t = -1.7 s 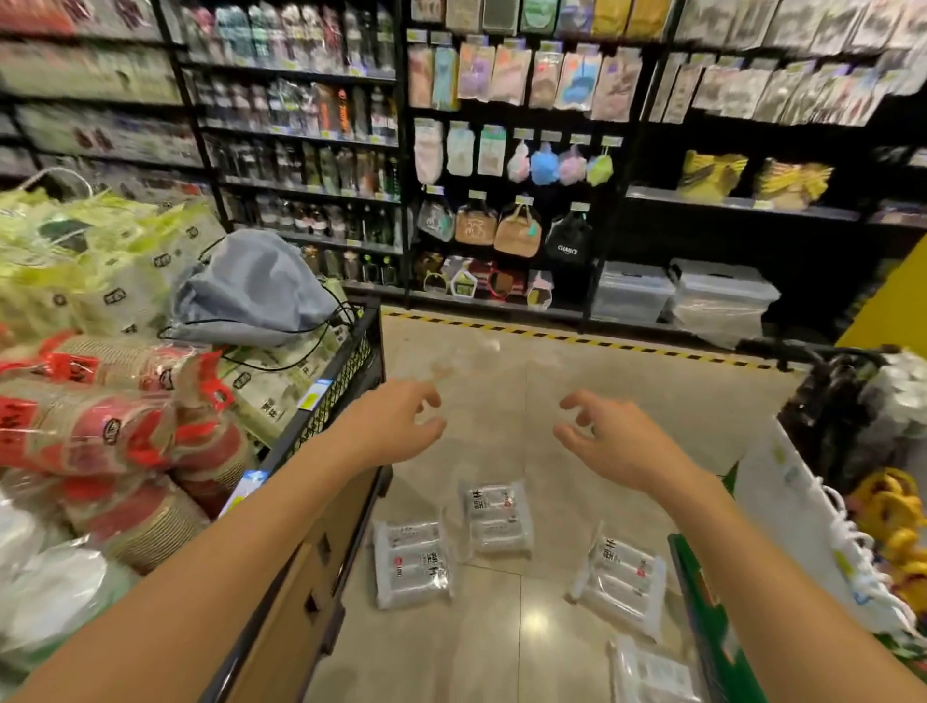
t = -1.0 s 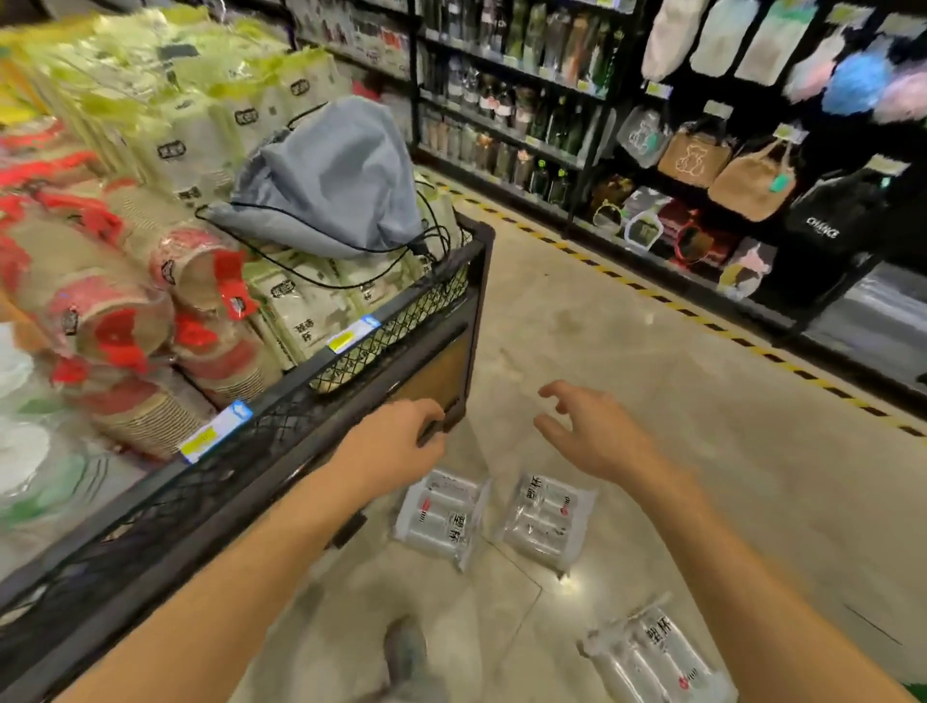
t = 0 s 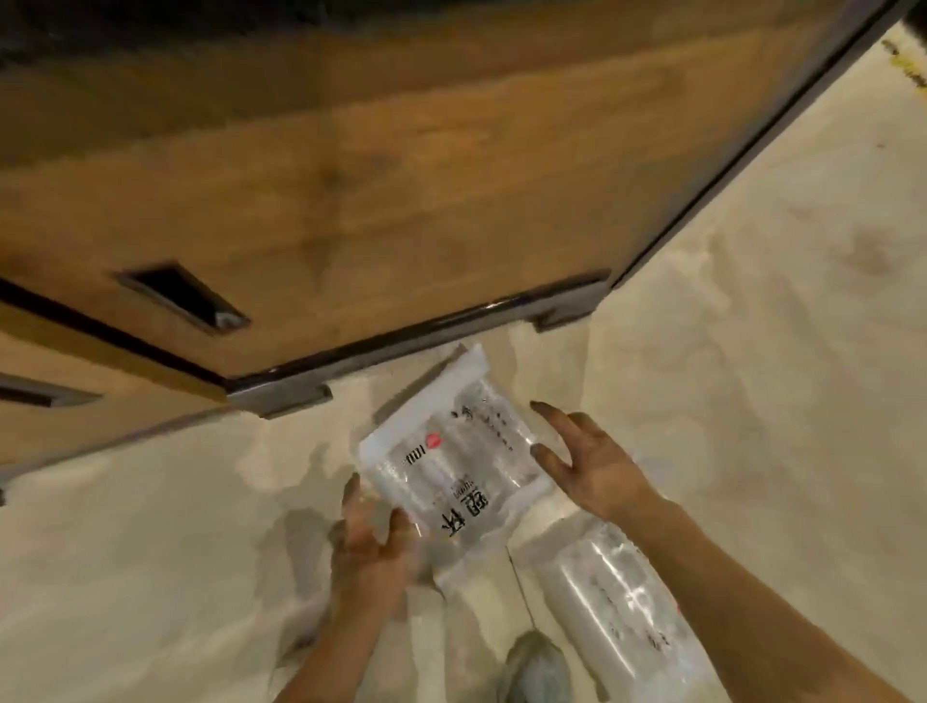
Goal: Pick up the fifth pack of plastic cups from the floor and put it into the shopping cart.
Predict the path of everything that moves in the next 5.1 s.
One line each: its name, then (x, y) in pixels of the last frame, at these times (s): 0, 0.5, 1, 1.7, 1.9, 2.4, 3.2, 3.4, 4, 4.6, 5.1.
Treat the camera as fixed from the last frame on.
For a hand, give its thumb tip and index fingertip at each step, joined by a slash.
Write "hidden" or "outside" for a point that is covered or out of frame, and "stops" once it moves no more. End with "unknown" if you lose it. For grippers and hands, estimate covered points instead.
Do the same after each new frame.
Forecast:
clear pack of plastic cups: (455, 467) (455, 458) (598, 550) hidden hidden hidden hidden hidden hidden hidden hidden
left hand: (401, 505)/(355, 467) (419, 489)/(421, 456) (526, 542)/(483, 435) unknown
right hand: (536, 445)/(536, 400) (500, 425)/(497, 387) (743, 499)/(760, 409) unknown

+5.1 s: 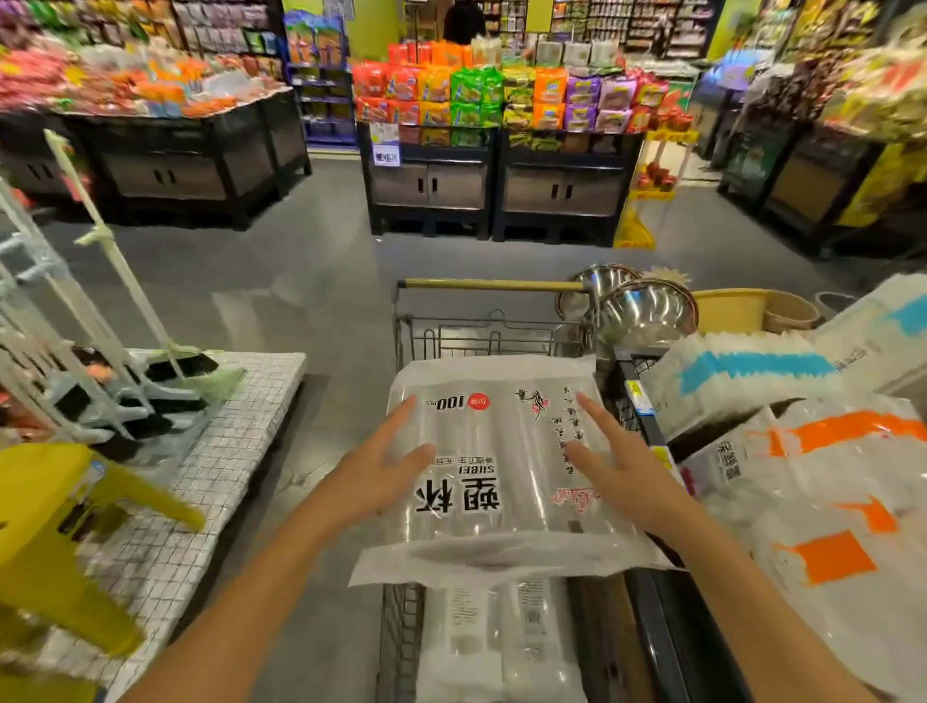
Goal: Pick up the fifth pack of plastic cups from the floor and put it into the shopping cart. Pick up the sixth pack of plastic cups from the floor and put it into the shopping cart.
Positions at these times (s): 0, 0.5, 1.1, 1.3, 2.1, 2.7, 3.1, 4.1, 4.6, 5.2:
clear pack of plastic cups: (500, 464) (494, 421) (491, 476) (490, 469) (491, 481) stops
left hand: (436, 441)/(418, 388) (455, 412)/(444, 379) (458, 467)/(448, 441) (458, 462)/(450, 434) (364, 380)/(352, 371) outside unknown
right hand: (564, 440)/(575, 390) (534, 409)/(543, 379) (522, 470)/(529, 447) (517, 460)/(527, 438) (450, 356)/(451, 347) outside unknown

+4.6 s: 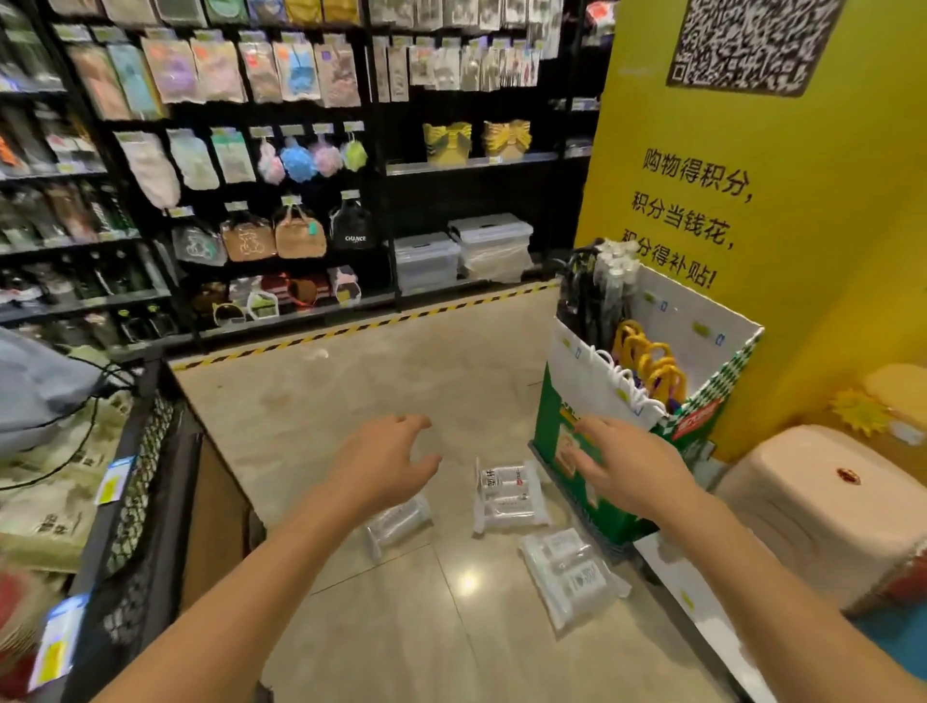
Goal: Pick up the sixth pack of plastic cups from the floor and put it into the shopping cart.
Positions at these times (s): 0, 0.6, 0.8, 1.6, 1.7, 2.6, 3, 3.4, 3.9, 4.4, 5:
clear pack of plastic cups: (572, 575) (572, 575) (572, 575) (572, 575) (572, 538) (645, 459) (733, 342) (710, 423) outside hidden hidden
left hand: (445, 447)/(434, 411) (544, 362)/(542, 350) (557, 368)/(562, 361) (547, 532)/(560, 524) (550, 542)/(560, 532) (627, 470)/(648, 457) (755, 342)/(806, 337) (775, 383)/(883, 411) outside unknown
right hand: (568, 441)/(574, 423) (634, 382)/(644, 377) (629, 402)/(640, 404) (577, 571)/(596, 569) (574, 580)/(595, 579) (653, 527)/(685, 530) (783, 417)/(860, 435) (721, 469)/(828, 546) outside unknown

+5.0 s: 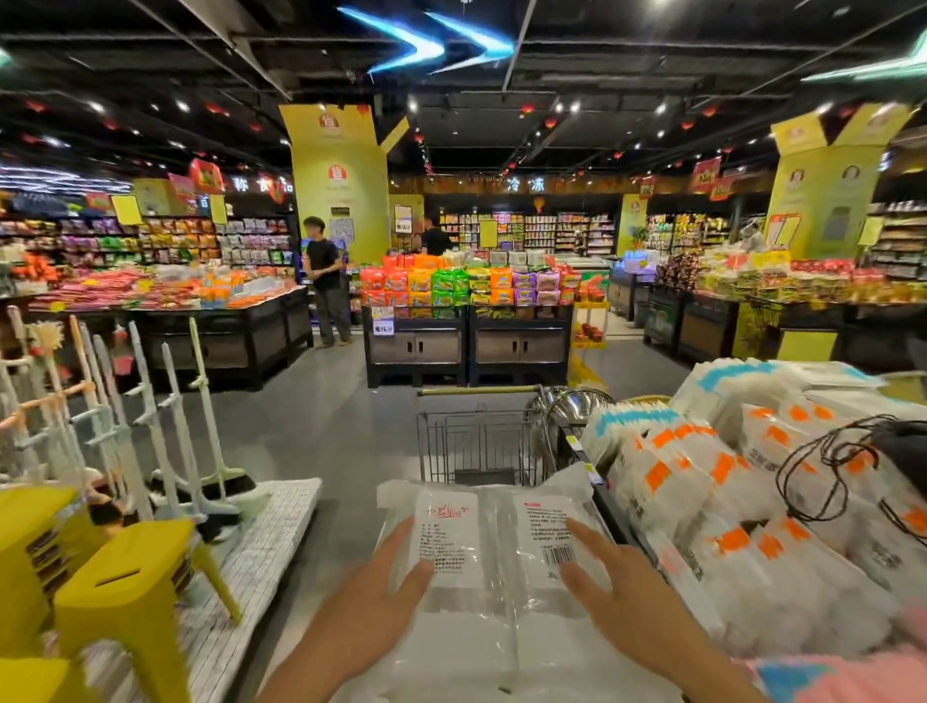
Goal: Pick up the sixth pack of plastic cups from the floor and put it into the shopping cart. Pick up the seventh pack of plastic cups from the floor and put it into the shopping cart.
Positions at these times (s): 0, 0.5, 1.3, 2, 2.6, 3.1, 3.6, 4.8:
clear pack of plastic cups: (495, 587) (533, 472) (498, 479) (502, 559) (501, 515) hidden hidden hidden
left hand: (434, 549)/(419, 504) (491, 453)/(473, 430) (472, 489)/(461, 468) (480, 572)/(465, 558) (474, 497)/(466, 502) (451, 388)/(441, 392) (378, 390)/(359, 394) unknown
right hand: (561, 553)/(564, 512) (567, 457)/(568, 435) (526, 489)/(531, 470) (525, 579)/(530, 554) (521, 500)/(521, 503) (483, 388)/(482, 388) (401, 385)/(393, 382) outside

